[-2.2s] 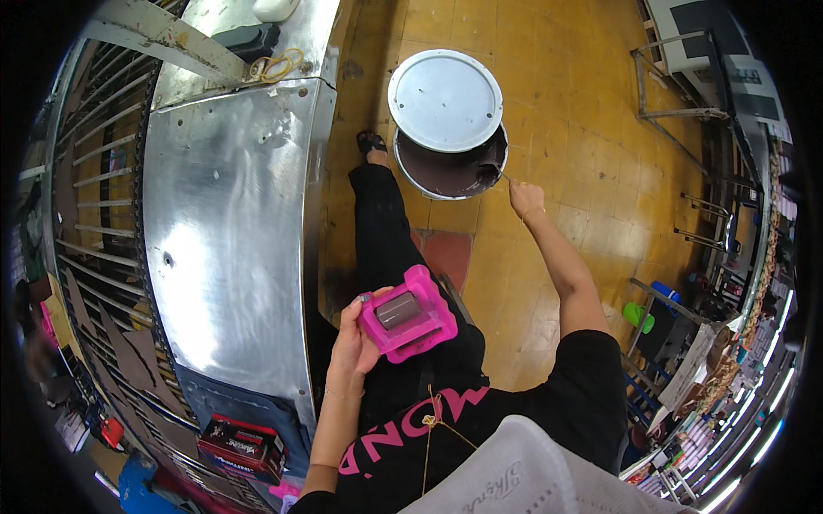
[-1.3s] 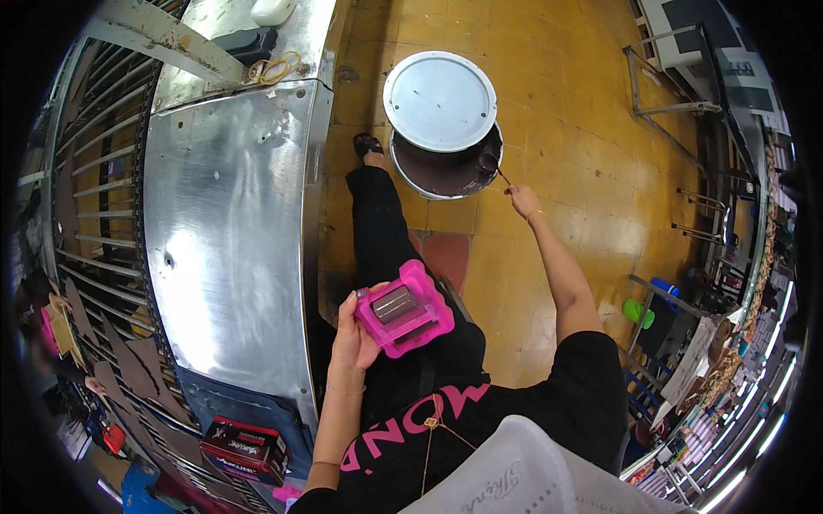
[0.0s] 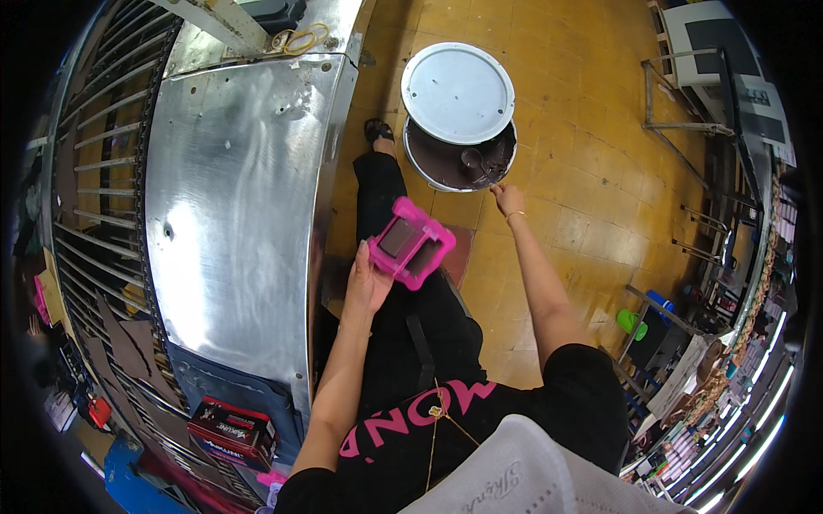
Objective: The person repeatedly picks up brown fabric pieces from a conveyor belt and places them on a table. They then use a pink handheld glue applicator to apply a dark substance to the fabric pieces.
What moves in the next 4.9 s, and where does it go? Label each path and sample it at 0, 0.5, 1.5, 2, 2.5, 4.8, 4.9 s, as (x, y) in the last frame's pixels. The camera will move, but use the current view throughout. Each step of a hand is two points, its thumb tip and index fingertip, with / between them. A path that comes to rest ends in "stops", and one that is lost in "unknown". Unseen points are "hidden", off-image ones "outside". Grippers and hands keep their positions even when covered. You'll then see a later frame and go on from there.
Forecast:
pink glue applicator with roller: (410, 244) (413, 174) (406, 165) (401, 170) (394, 170) (471, 142) (473, 140)
metal ladle: (477, 164) (477, 177) (457, 176) (459, 174) (461, 174) (514, 130) (515, 128)
left hand: (359, 241)/(385, 233) (371, 185)/(390, 177) (391, 194)/(392, 181) (394, 204)/(389, 186) (397, 205)/(387, 181) (479, 181)/(462, 152) (481, 180)/(463, 148)
right hand: (490, 185)/(494, 190) (483, 187)/(485, 186) (479, 198)/(475, 201) (478, 194)/(476, 199) (483, 197)/(479, 201) (546, 201)/(544, 195) (545, 199)/(544, 192)

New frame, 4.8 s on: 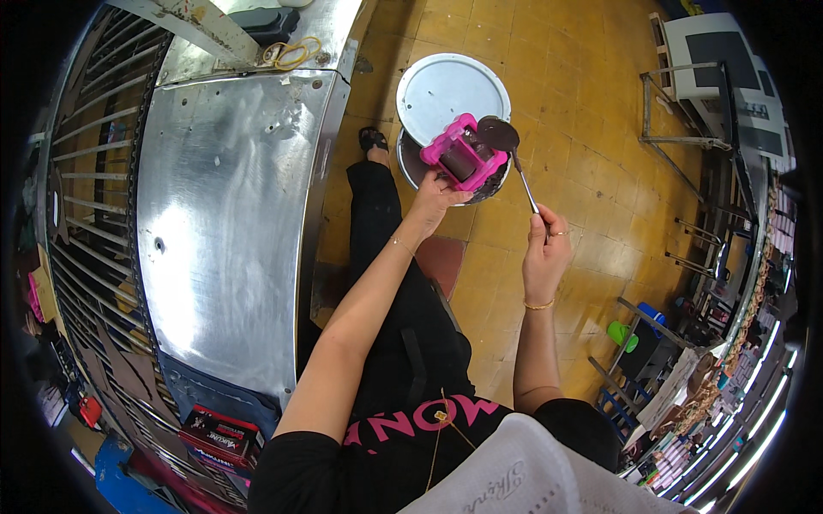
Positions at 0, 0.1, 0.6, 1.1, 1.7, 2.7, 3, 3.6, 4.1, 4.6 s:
pink glue applicator with roller: (464, 153) (466, 151) (469, 142) (468, 143) (413, 145) (392, 161) (395, 162) (404, 163) (409, 167) (408, 169)
metal ladle: (508, 144) (509, 142) (498, 136) (499, 136) (475, 176) (449, 185) (449, 182) (466, 189) stops
left hand: (471, 193)/(455, 162) (473, 192)/(456, 159) (481, 186)/(461, 150) (479, 185)/(459, 151) (429, 184)/(409, 154) (406, 198)/(383, 168) (409, 199)/(387, 169) (417, 202)/(395, 169) (421, 205)/(400, 173) (421, 206)/(401, 176)
right hand: (538, 217)/(536, 211) (536, 215)/(536, 208) (516, 208)/(519, 198) (518, 205)/(520, 197) (493, 206)/(496, 199) (461, 196)/(461, 198) (470, 206)/(467, 207) (482, 220)/(479, 221) (484, 218)/(481, 220) (484, 214)/(482, 217)

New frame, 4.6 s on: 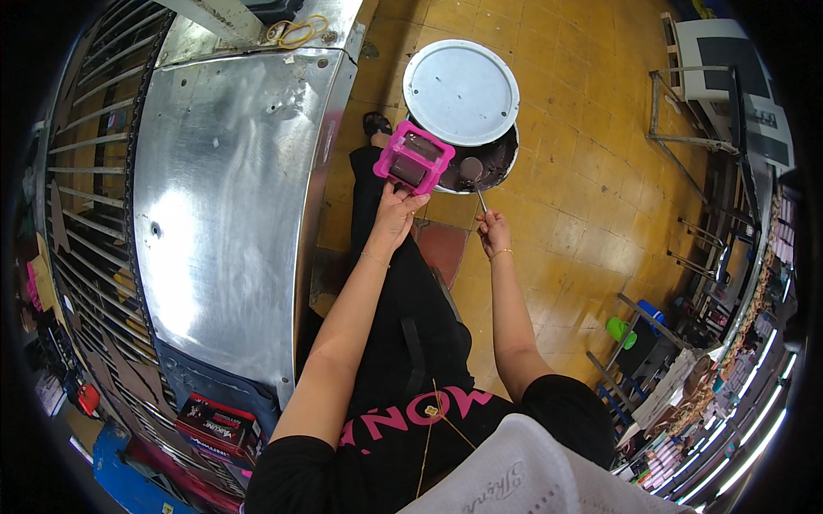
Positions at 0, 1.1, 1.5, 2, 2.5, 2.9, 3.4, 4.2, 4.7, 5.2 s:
pink glue applicator with roller: (414, 159) (414, 157) (442, 161) (461, 154) (468, 153) (467, 152) (467, 151) (462, 144) (457, 146) (400, 145)
metal ladle: (473, 176) (486, 173) (511, 160) (505, 153) (509, 149) (509, 144) (507, 132) (502, 140) (513, 140) (489, 171)
left hand: (426, 198)/(406, 166) (425, 193)/(408, 166) (448, 196)/(433, 168) (466, 195)/(452, 161) (472, 196)/(457, 159) (471, 195)/(456, 158) (472, 195)/(458, 159) (469, 190)/(453, 149) (462, 190)/(449, 154) (415, 186)/(395, 154)
right hand: (489, 208)/(487, 211) (506, 211)/(502, 212) (548, 221)/(540, 219) (538, 217)/(531, 213) (536, 216)/(531, 212) (535, 215)/(532, 210) (533, 208)/(531, 201) (527, 210)/(524, 203) (549, 213)/(538, 208) (506, 207)/(507, 199)

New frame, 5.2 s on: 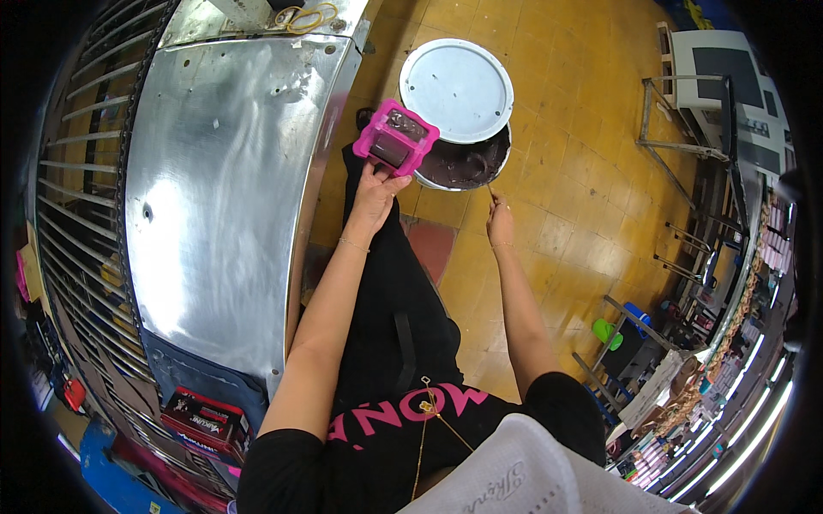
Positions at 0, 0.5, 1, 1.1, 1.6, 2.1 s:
right hand: (496, 204)/(497, 197) (493, 211)/(493, 196) (495, 214)/(493, 198) (494, 212)/(493, 195) (495, 215)/(494, 198) (505, 185)/(506, 176)

